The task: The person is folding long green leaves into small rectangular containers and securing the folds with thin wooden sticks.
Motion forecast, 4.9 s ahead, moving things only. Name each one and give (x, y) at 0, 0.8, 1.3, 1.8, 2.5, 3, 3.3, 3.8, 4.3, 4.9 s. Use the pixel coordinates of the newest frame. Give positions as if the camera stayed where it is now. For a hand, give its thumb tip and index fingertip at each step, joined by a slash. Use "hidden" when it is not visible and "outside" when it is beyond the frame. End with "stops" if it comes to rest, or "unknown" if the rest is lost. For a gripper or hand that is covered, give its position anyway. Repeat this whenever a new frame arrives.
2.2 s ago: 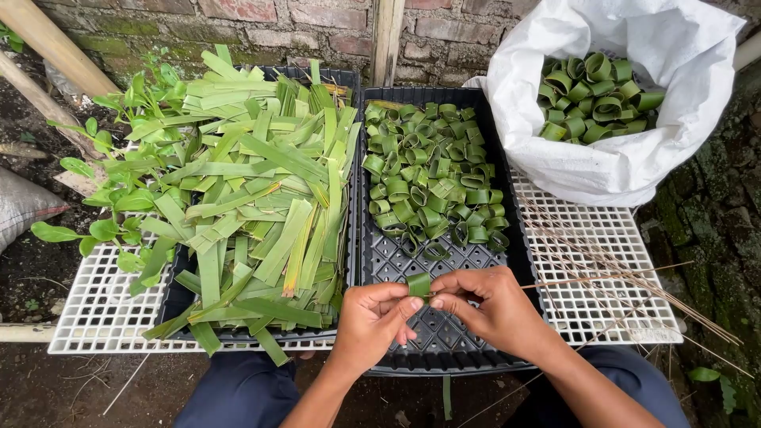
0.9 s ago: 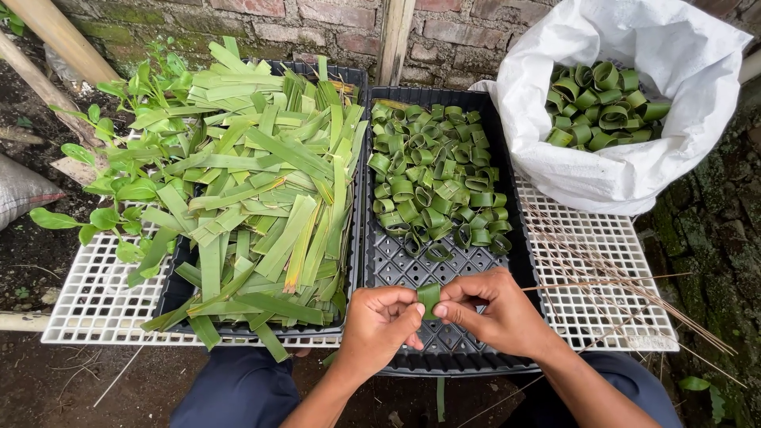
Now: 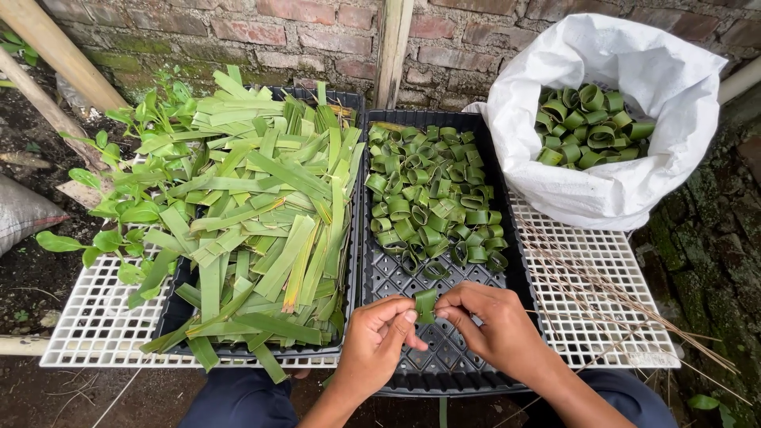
long thin wooden stick: (571, 319) (605, 352) (692, 325) (584, 308) (450, 311) (508, 303) stops
pale green leaf strip: (285, 258) (285, 258) (285, 258) (285, 258) hidden hidden hidden (286, 225) (274, 219) (270, 207)
left hand: (412, 313)/(422, 326) (421, 332)/(416, 340) (414, 251)/(413, 207) (431, 300)/(432, 292) (300, 240)/(299, 226) (307, 245)/(304, 243) (288, 235)/(297, 233) (288, 215)/(289, 215) (277, 208)/(268, 201) (305, 261)/(298, 249)
right hand: (437, 314)/(436, 312) (435, 326)/(437, 330) (452, 321)/(471, 332) (437, 305)/(427, 298) (416, 310)/(408, 307) (415, 322)/(406, 309) (419, 325)/(409, 311) (419, 329)/(411, 319) stops

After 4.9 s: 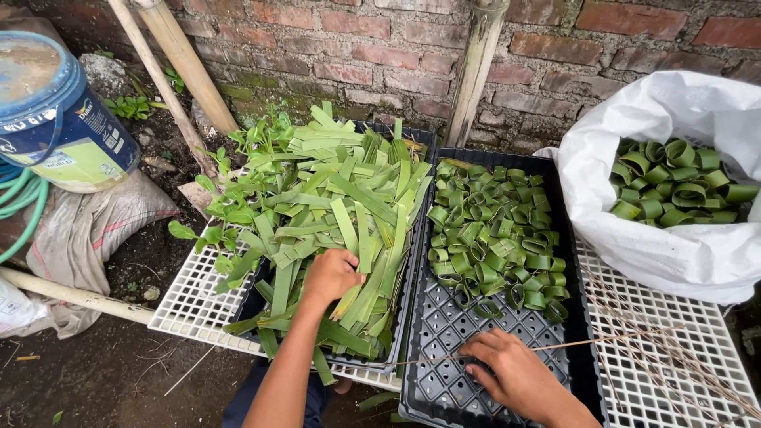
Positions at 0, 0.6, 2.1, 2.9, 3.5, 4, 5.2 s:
green leaf strip: hidden hidden (433, 303) (473, 326) (485, 342) (483, 326) (476, 313)
left hand: (365, 278)/(360, 266) (346, 265)/(350, 261) (434, 302)/(419, 273) (460, 310)/(481, 306) (488, 360)/(483, 327) (465, 316)/(472, 315) (471, 318)/(471, 322)
right hand: (466, 368)/(458, 354) (467, 366)/(460, 354) (464, 350)/(456, 325) (473, 338)/(474, 345) (484, 339)/(474, 351) (485, 335)/(478, 350) (478, 331)/(479, 330)

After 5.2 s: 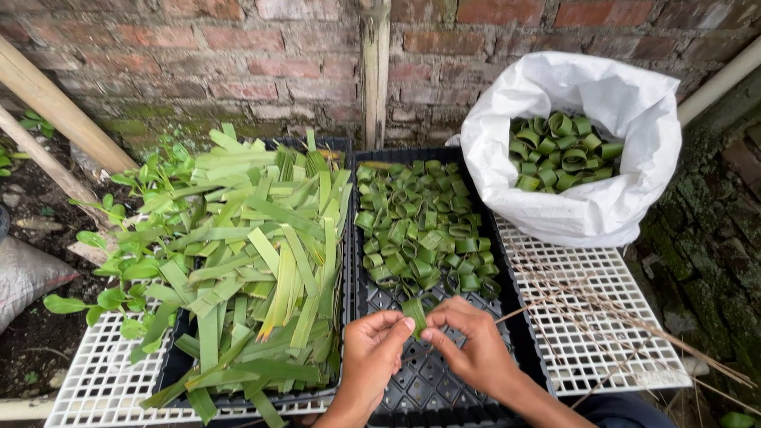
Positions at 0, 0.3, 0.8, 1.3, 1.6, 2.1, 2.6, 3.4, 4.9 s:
long thin wooden stick: (502, 319) (502, 319) (502, 319) (465, 343) (461, 324) (575, 346) (564, 353) (556, 350) (569, 365)
green leaf strip: (415, 315) (419, 309) (366, 297) (372, 302) (376, 306) (383, 312) (397, 327) (401, 332) (398, 319)
left hand: (412, 321)/(414, 324) (428, 333)/(427, 312) (371, 319)/(371, 312) (268, 280)/(265, 270) (276, 282)/(277, 283) (385, 328)/(394, 331) (402, 343)/(403, 321) (402, 343)/(408, 326) (404, 341)/(399, 319)
right hand: (419, 334)/(420, 331) (422, 326)/(423, 333) (373, 315)/(374, 320) outside/(280, 415) outside/(283, 427) (416, 338)/(410, 331) (418, 346)/(421, 347) (417, 348)/(419, 353) (421, 340)/(415, 338)

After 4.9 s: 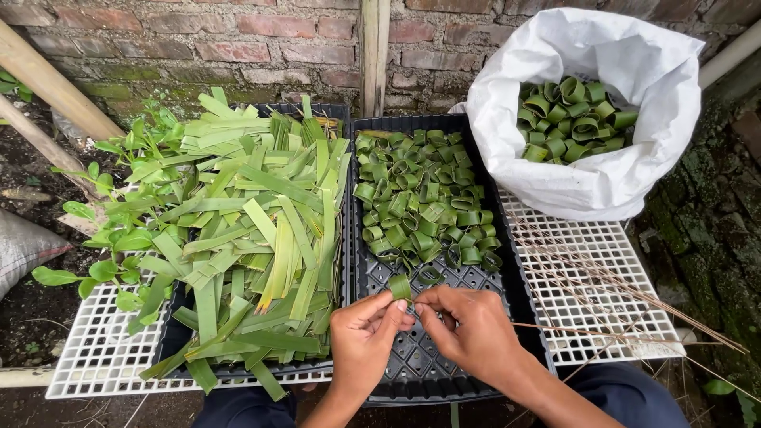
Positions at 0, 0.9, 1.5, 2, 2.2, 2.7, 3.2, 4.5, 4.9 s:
long thin wooden stick: (571, 332) (567, 349) (571, 357) (570, 353) (563, 351) (567, 345) (562, 349) (572, 342) (569, 341)
green leaf strip: (400, 287) (404, 299) (409, 300) (409, 300) (395, 286) (397, 293) (403, 301) (411, 299) (412, 299)
left hand: (405, 307)/(400, 286) (405, 312)/(407, 304) (402, 312)/(410, 301) (401, 314)/(409, 304) (400, 302)/(399, 303) (403, 311)/(400, 293) (404, 314)/(408, 307) (410, 314)/(413, 291) (413, 318)/(418, 294)
right hand: (423, 307)/(417, 305) (411, 313)/(415, 325) (412, 312)/(418, 326) (410, 310)/(414, 324) (411, 306)/(412, 316) (421, 313)/(422, 316) (416, 315)/(417, 322) (420, 309)/(421, 316) (413, 319)/(409, 315)

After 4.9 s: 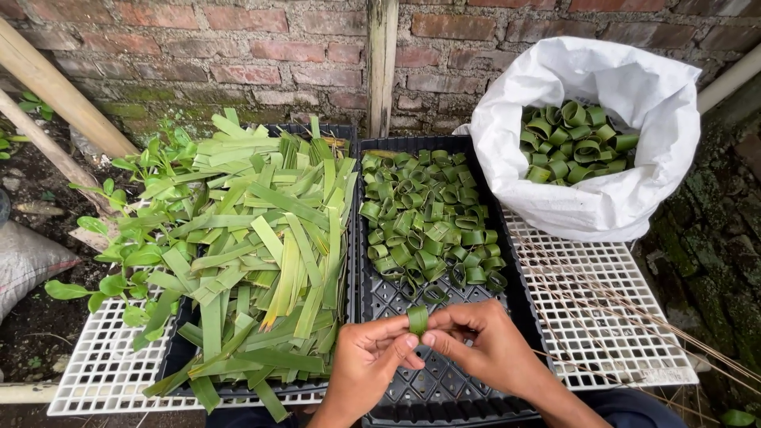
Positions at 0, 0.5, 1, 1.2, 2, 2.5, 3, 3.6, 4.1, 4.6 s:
long thin wooden stick: (577, 365) (575, 363) (575, 362) (575, 362) (578, 359) (586, 321) (589, 329) (592, 337) (585, 302) (585, 374)
left hand: (418, 339)/(424, 315) (413, 331)/(414, 320) (416, 336)/(419, 325) (418, 341)/(423, 342) (416, 335)/(423, 339) (414, 333)/(424, 331) (424, 340)/(430, 333) (422, 337)/(423, 339) (424, 343)/(433, 343) (416, 334)/(420, 331)
right hand: (419, 340)/(415, 336) (425, 332)/(421, 327) (423, 334)/(421, 339) (421, 342)/(420, 349) (430, 334)/(430, 333) (432, 333)/(435, 333) (431, 339)/(433, 337) (431, 335)/(435, 334) (431, 342)/(433, 339) (431, 333)/(436, 345)

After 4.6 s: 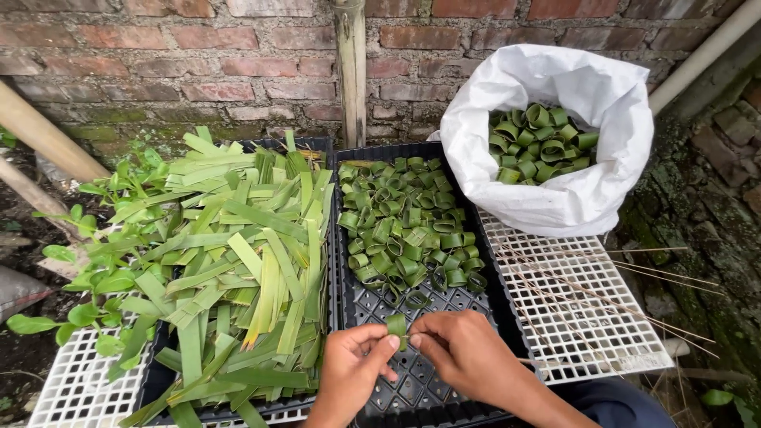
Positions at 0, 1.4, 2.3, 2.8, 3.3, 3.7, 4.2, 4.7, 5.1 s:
long thin wooden stick: (559, 365) (520, 356) (435, 330) stops
pale green leaf strip: (247, 258) (247, 258) (247, 258) (260, 244) (283, 262) hidden hidden hidden hidden
yellow-green leaf strip with orange tip: (264, 303) (264, 303) (264, 303) (264, 303) (268, 305) (255, 279) (271, 258) (300, 279) (304, 278)
light green leaf strip with frayed end: hidden hidden hidden hidden hidden hidden (275, 295) (269, 268) (263, 245)
left hand: (398, 340)/(403, 337) (399, 346)/(400, 340) (247, 251)/(244, 245) (238, 234)/(235, 230) (263, 276)/(271, 275) (265, 265)/(263, 273) (270, 255)/(266, 240) (257, 238)/(246, 219) (305, 287)/(285, 308)
right hand: (412, 337)/(418, 349) (405, 346)/(403, 347) (395, 358)/(390, 344) (392, 350)/(386, 335) (399, 351)/(392, 334) (404, 353)/(397, 335) (405, 351)/(400, 336) (405, 354)/(400, 343) (410, 350)/(403, 339)

